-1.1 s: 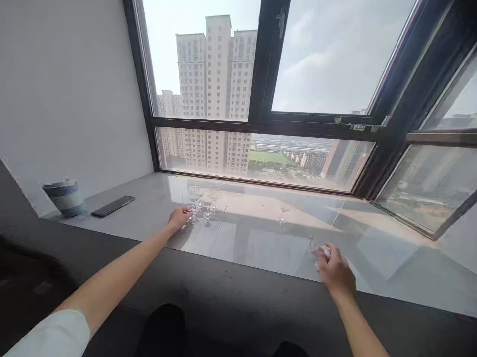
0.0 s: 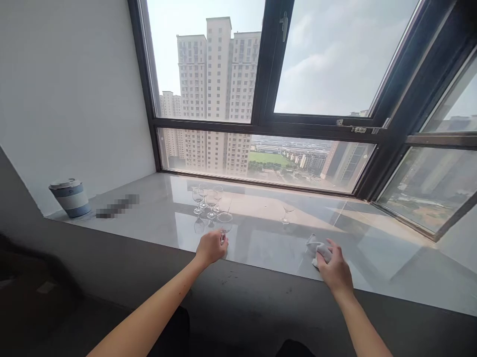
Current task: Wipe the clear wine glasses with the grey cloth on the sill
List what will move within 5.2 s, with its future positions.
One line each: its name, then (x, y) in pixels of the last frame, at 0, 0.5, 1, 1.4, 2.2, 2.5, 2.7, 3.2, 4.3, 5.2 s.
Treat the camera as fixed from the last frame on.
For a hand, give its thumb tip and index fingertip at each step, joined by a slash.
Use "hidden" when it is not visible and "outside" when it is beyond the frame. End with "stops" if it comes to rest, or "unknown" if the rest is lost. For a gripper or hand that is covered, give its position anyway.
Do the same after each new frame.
grey cloth: (319, 252) (221, 207) (217, 217) (217, 216) (213, 217) (215, 218) (215, 214) (227, 209) (217, 265) (321, 256)
clear wine glass: (224, 224) (222, 223) (220, 230) (222, 229) (219, 231) (219, 231) (218, 229) (222, 229) (205, 221) (211, 222)
left hand: (226, 238)/(223, 243) (224, 238)/(224, 242) (224, 239)/(224, 241) (224, 238)/(225, 238) (223, 238)/(224, 244) (222, 238)/(224, 242) (221, 238)/(223, 242) (224, 238)/(225, 241) (214, 225)/(210, 234) (218, 229)/(215, 236)
right hand: (317, 250)/(325, 240) (224, 214)/(227, 196) (215, 211)/(223, 193) (210, 210)/(218, 195) (205, 215)/(217, 201) (209, 214)/(217, 200) (212, 212)/(216, 202) (242, 199)/(250, 190) (217, 266)/(215, 247) (327, 250)/(335, 244)

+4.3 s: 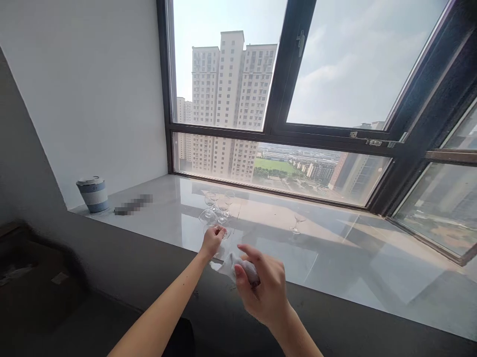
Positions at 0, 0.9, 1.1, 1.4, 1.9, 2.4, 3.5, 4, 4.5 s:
grey cloth: (238, 268) (337, 269) (339, 270) (336, 268) (336, 267) (337, 267) stops
clear wine glass: (219, 224) (224, 225) (227, 225) (246, 226) (277, 225) (302, 224) (304, 228) stops
clear wine glass: (221, 208) (221, 208) (221, 208) (221, 208) (221, 208) (221, 208) (221, 208) (221, 207) (236, 229)
left hand: (227, 228)/(222, 237) (230, 232)/(227, 240) (231, 234)/(228, 242) (253, 237)/(249, 243) unknown
right hand: (239, 269)/(237, 250) (343, 264)/(351, 258) (344, 265)/(352, 260) (345, 265)/(351, 261) (346, 265)/(349, 262) (349, 265)/(350, 263) (348, 266)/(352, 265) stops

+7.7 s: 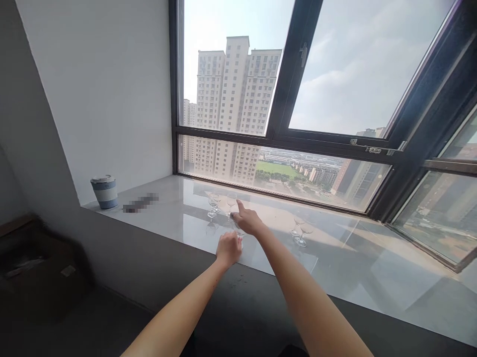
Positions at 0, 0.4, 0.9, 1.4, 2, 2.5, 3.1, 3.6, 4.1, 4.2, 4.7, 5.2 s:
grey cloth: (236, 218) (235, 218) (234, 217) (248, 206) (233, 245) (273, 248) (351, 275) stops
clear wine glass: (238, 229) (238, 228) (238, 229) (238, 227) (228, 223) (225, 222) (234, 226) (290, 235) (314, 243) stops
left hand: (239, 238)/(237, 241) (239, 238)/(237, 239) (239, 238)/(238, 240) (236, 237)/(238, 236) (227, 228)/(229, 234) (230, 230)/(231, 230) (236, 234)/(236, 234) (288, 248)/(287, 249) (313, 252)/(307, 255) (313, 250)/(307, 254) (310, 252)/(306, 250) (301, 247)/(296, 244)
right hand: (235, 213)/(238, 201) (233, 213)/(234, 207) (233, 211)/(237, 201) (259, 198)/(262, 194) (239, 225)/(248, 219) (273, 244)/(274, 231) (358, 268)/(364, 262) (359, 270)/(365, 264) stops

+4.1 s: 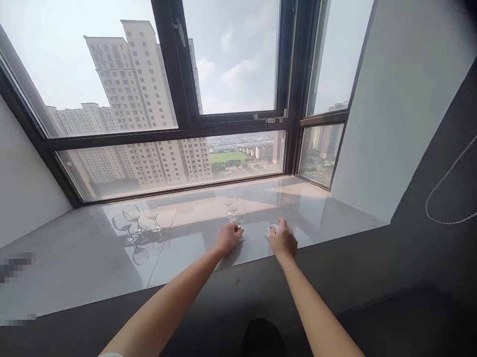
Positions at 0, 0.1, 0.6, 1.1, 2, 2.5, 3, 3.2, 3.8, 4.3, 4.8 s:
clear wine glass: (124, 226) (124, 226) (124, 226) (124, 226) (126, 230) (139, 237) (154, 245) (158, 248) (158, 247) (160, 247) (164, 246)
left hand: (241, 230)/(238, 236) (242, 228)/(238, 234) (240, 231)/(237, 231) (231, 231)/(228, 230) (135, 236)/(122, 240) unknown

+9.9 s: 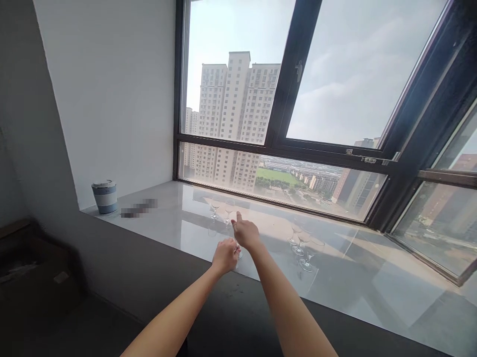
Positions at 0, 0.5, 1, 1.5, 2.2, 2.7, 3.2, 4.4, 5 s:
grey cloth: (236, 227) (234, 227) (238, 227) (245, 218) (230, 253) (266, 264) (340, 283) (344, 279) (346, 281)
clear wine glass: (238, 238) (238, 238) (237, 237) (235, 236) (216, 230) (218, 228) (229, 231) (277, 224) (281, 225)
left hand: (237, 249)/(238, 250) (238, 248)/(238, 252) (235, 247)/(234, 253) (235, 245)/(236, 248) (227, 237)/(226, 246) (228, 237)/(228, 245) (233, 240)/(231, 247) (278, 234)/(274, 237) (263, 229)/(262, 225)
right hand: (233, 220)/(238, 212) (232, 220)/(237, 213) (237, 218)/(242, 211) (253, 205)/(259, 201) (239, 233)/(245, 231) (270, 257)/(272, 247) (333, 271)/(348, 269) (339, 273)/(351, 272) (342, 273)/(351, 275)

